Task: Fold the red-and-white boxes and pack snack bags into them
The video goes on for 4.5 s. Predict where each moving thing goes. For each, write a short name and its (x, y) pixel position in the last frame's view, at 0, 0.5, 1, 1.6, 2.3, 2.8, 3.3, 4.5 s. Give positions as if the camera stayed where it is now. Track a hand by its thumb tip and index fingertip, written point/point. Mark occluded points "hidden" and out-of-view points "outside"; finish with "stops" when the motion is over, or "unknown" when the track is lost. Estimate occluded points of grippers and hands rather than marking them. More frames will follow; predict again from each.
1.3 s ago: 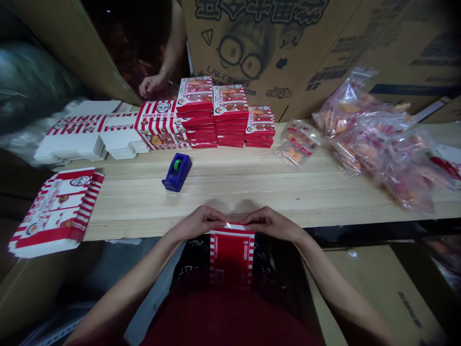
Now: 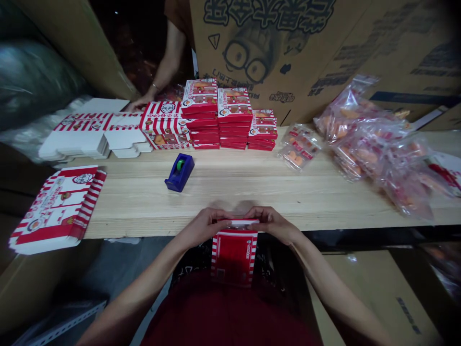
red-and-white striped box: (234, 253) (234, 255) (234, 252) (235, 253) (234, 256) (234, 255) (234, 254) (231, 235)
left hand: (233, 223)/(238, 221) (226, 225)/(236, 217) (221, 224)/(229, 213) (221, 222)/(233, 223) (229, 229)/(237, 224) (229, 232)/(237, 227) (235, 229)/(240, 225) (233, 242)/(242, 233)
right hand: (247, 229)/(245, 221) (252, 228)/(247, 219) (250, 225)/(246, 215) (255, 227)/(247, 219) (247, 231)/(239, 223) (255, 237)/(240, 225) (252, 230)/(241, 219) unknown

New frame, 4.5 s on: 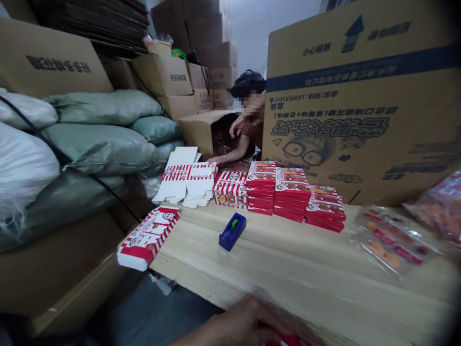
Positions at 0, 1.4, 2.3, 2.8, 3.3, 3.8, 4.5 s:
red-and-white striped box: (287, 336) hidden hidden (300, 277) (293, 276) (304, 276) (304, 274)
left hand: outside/(303, 343) (276, 322)/(280, 317) (228, 248)/(225, 237) (231, 231)/(227, 234) (223, 241)/(220, 249) (291, 268)/(283, 249) (298, 271)/(295, 258)

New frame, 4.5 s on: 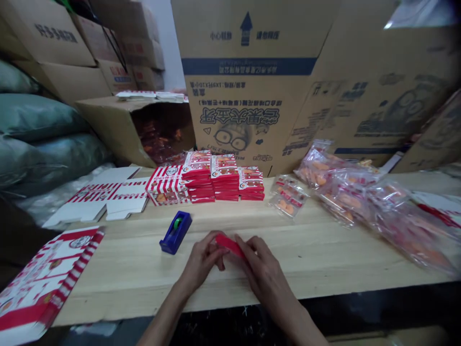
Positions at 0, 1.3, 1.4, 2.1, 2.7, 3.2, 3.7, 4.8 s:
red-and-white striped box: (230, 250) (254, 175) stops
red-and-white striped box: (47, 276) (158, 243) (216, 262) (243, 293) (250, 289) (239, 286) (239, 326) (243, 339)
left hand: (231, 247)/(230, 237) (165, 254)/(168, 249) (192, 261)/(192, 250) (228, 271)/(227, 256) (245, 307)/(248, 284) (224, 283)/(229, 270) (217, 270)/(219, 263) (226, 279)/(228, 266)
right hand: (246, 256)/(232, 239) (246, 245)/(239, 232) (240, 265)/(230, 250) (247, 295)/(239, 278) (251, 282)/(243, 275) (249, 277)/(243, 267) (247, 304)/(238, 292) (252, 274)/(245, 262)

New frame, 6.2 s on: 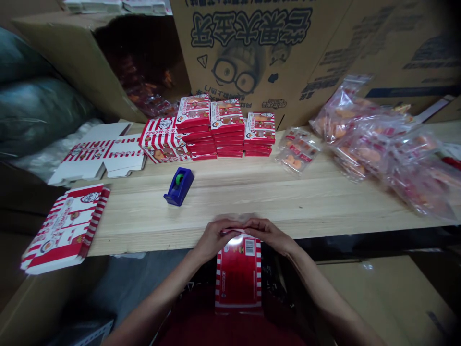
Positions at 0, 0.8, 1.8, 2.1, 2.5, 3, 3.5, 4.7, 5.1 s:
left hand: (239, 232)/(243, 227) (237, 231)/(244, 225) (233, 226)/(233, 221) (230, 231)/(235, 220) (231, 229)/(239, 226) (232, 235)/(242, 232) (238, 224)/(241, 224) unknown

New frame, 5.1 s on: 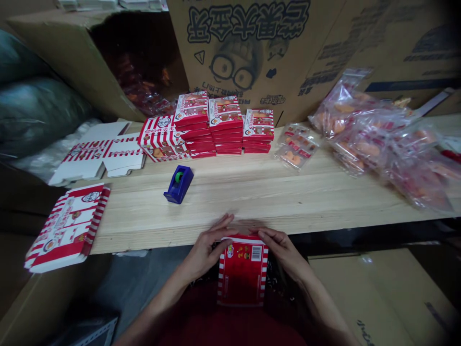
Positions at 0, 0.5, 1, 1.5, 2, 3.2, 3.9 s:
red-and-white striped box: (243, 271) (251, 271) (258, 275) (255, 275) (252, 269) (232, 241) (239, 195)
left hand: (232, 242)/(242, 231) (232, 258)/(249, 249) (238, 265)/(256, 257) (238, 257)/(253, 251) (237, 252)/(246, 239) (166, 186)/(167, 193) (223, 196)/(211, 177)
right hand: (259, 233)/(250, 229) (271, 253)/(259, 234) (276, 255)/(267, 241) (274, 257)/(266, 244) (269, 249)/(261, 235) (254, 217)/(249, 206) (253, 212)/(243, 200)

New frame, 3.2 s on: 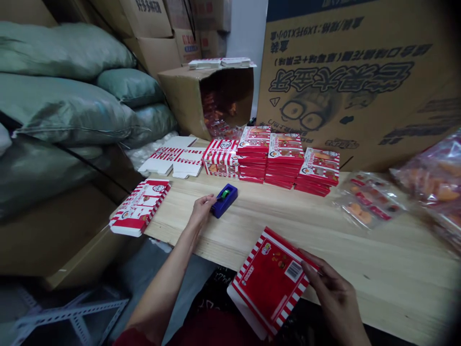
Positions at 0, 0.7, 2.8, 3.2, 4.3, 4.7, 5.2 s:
red-and-white striped box: (271, 282) (296, 236) (271, 240) (267, 239) (267, 248) (266, 249) (262, 250)
clear snack bag with red label: (367, 202) (367, 202) (352, 245) (265, 288) (210, 250) (228, 244) (236, 236)
left hand: (218, 199)/(215, 204) (284, 232)/(271, 207) (281, 228)/(279, 197) (245, 253)/(244, 243) (202, 248)/(208, 238) (232, 240)/(230, 232) (232, 230)/(237, 225)
right hand: (304, 266)/(299, 250) (309, 261)/(305, 245) (369, 271)/(358, 256) (272, 293)/(254, 283) (260, 270)/(248, 226) (257, 268)/(249, 227) (252, 266)/(256, 225)

